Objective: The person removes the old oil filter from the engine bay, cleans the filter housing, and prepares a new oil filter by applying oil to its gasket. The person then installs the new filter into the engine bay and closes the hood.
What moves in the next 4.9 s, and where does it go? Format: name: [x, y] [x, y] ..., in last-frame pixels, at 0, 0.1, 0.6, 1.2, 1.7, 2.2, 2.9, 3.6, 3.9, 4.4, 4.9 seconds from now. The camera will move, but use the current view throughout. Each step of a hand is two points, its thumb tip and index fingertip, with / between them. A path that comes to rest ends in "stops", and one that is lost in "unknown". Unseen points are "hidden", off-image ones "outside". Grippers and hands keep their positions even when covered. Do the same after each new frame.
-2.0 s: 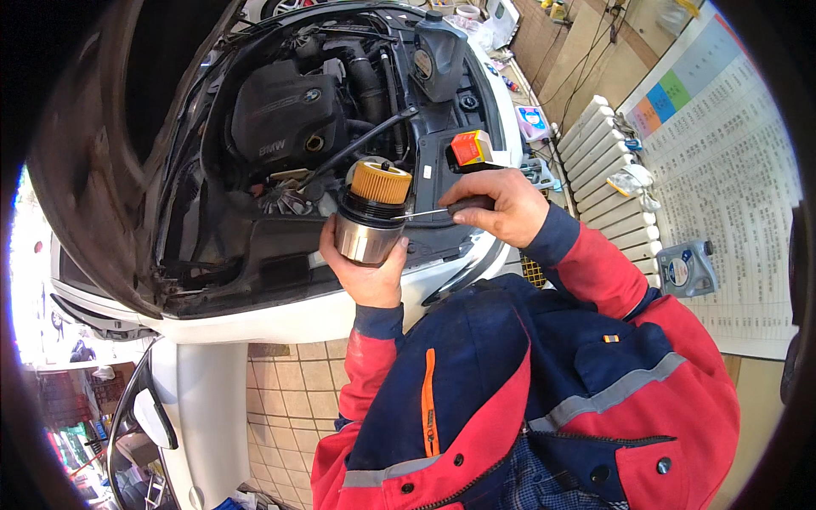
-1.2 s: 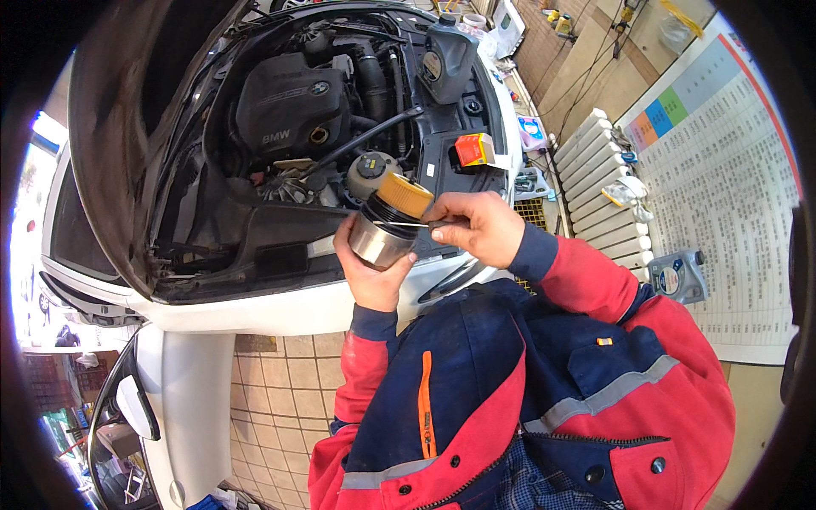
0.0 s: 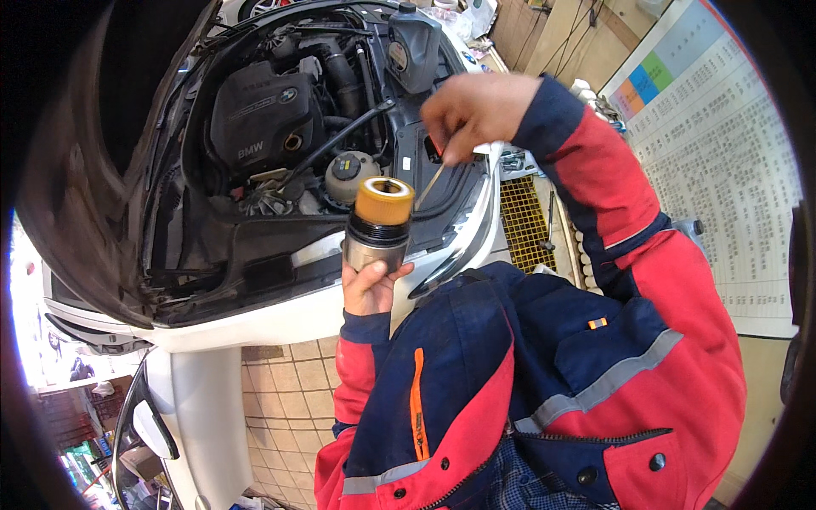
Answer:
oil filter with black and metal cap: [379, 226] [363, 224] [349, 217] [576, 198] [586, 144] [549, 91] [557, 54] [499, 2] outside [344, 5] [287, 79]
small black-handled screwdriver: [440, 168] [441, 143] [468, 250] [536, 229] hidden hidden hidden hidden hidden hidden hidden
left hand: [377, 262]/[368, 222] [351, 261]/[368, 221] [324, 263]/[357, 214] [543, 210]/[550, 206] [556, 147]/[570, 165] [517, 96]/[532, 106] [539, 56]/[551, 73] [486, 5]/[499, 7] outside [343, 19]/[341, 20] [277, 82]/[283, 95]
right hand: [447, 159]/[451, 144] [462, 125]/[468, 113] [482, 250]/[479, 253] [538, 233]/[530, 228] [540, 221]/[545, 220] [559, 176]/[558, 180] [570, 152]/[571, 156] [551, 93]/[553, 97] [516, 51]/[516, 54] [423, 13]/[423, 17] [396, 14]/[401, 15]

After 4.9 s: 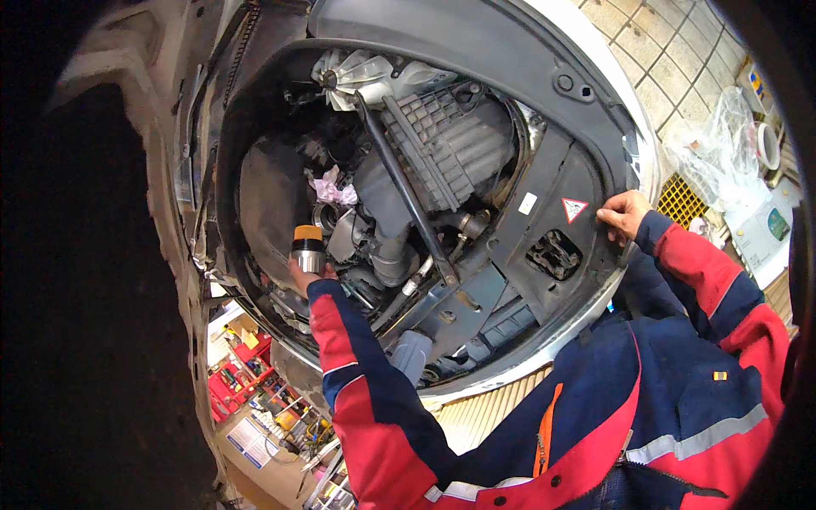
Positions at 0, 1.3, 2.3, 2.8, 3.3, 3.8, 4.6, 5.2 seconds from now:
oil filter with black and metal cap: [307, 249] [314, 235] [305, 210] [305, 210] [310, 195] [317, 133] [316, 94] [309, 106]
left hand: [291, 258]/[302, 258] [325, 247]/[303, 224] [559, 342]/[560, 335] [439, 362]/[433, 373] [445, 363]/[437, 374] [441, 363]/[432, 377] stops
right hand: [600, 213]/[601, 224] [589, 220]/[594, 231] [597, 181]/[600, 190] [504, 227]/[499, 213] [329, 197]/[300, 171] [316, 142]/[290, 114] [312, 101]/[288, 85] [303, 116]/[279, 93]

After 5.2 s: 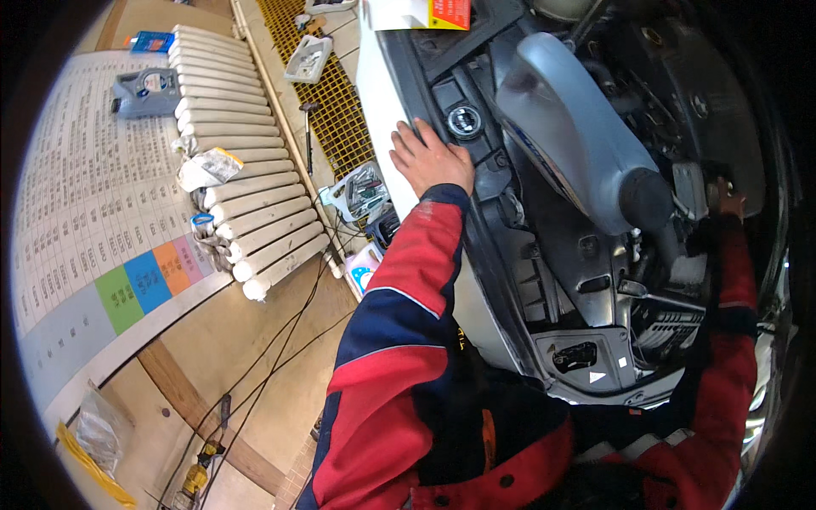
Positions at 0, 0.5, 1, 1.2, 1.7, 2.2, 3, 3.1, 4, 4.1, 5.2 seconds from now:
left hand: [449, 147]/[415, 122] [444, 146]/[413, 121] [414, 140]/[391, 120] [411, 146]/[379, 123] [406, 154]/[381, 132] [453, 148]/[419, 122] [418, 389]/[415, 385] [428, 393]/[426, 390] [471, 367]/[473, 363] [474, 365]/[477, 362] [421, 373]/[419, 371]
right hand: [720, 183]/[740, 190] [702, 188]/[720, 177] [701, 174]/[721, 193] [698, 190]/[724, 185] [700, 188]/[718, 181] [662, 230]/[681, 222] [475, 337]/[479, 317] [466, 352]/[467, 333] [472, 350]/[467, 335] [478, 347]/[476, 332] [485, 359]/[490, 345]

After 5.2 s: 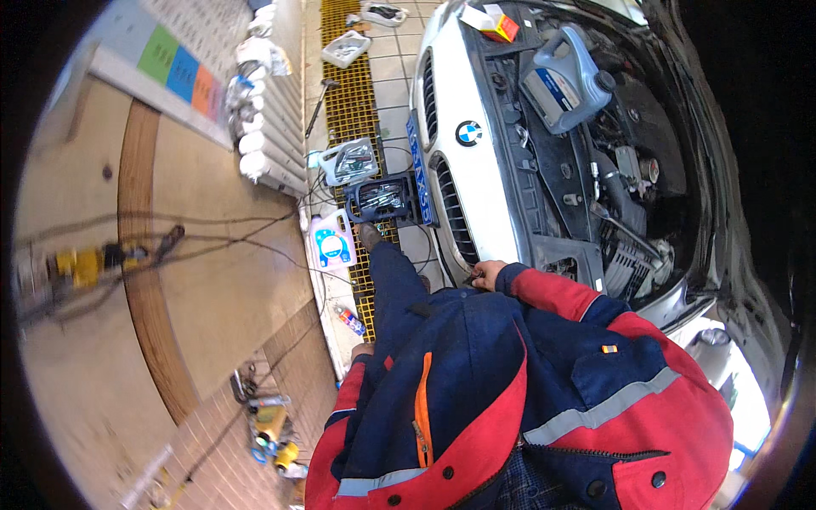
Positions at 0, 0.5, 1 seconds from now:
left hand: [374, 343]/[369, 346] [317, 293]/[312, 299] [312, 224]/[311, 234]
right hand: [472, 285]/[475, 277] [411, 222]/[414, 217] [375, 129]/[376, 129]

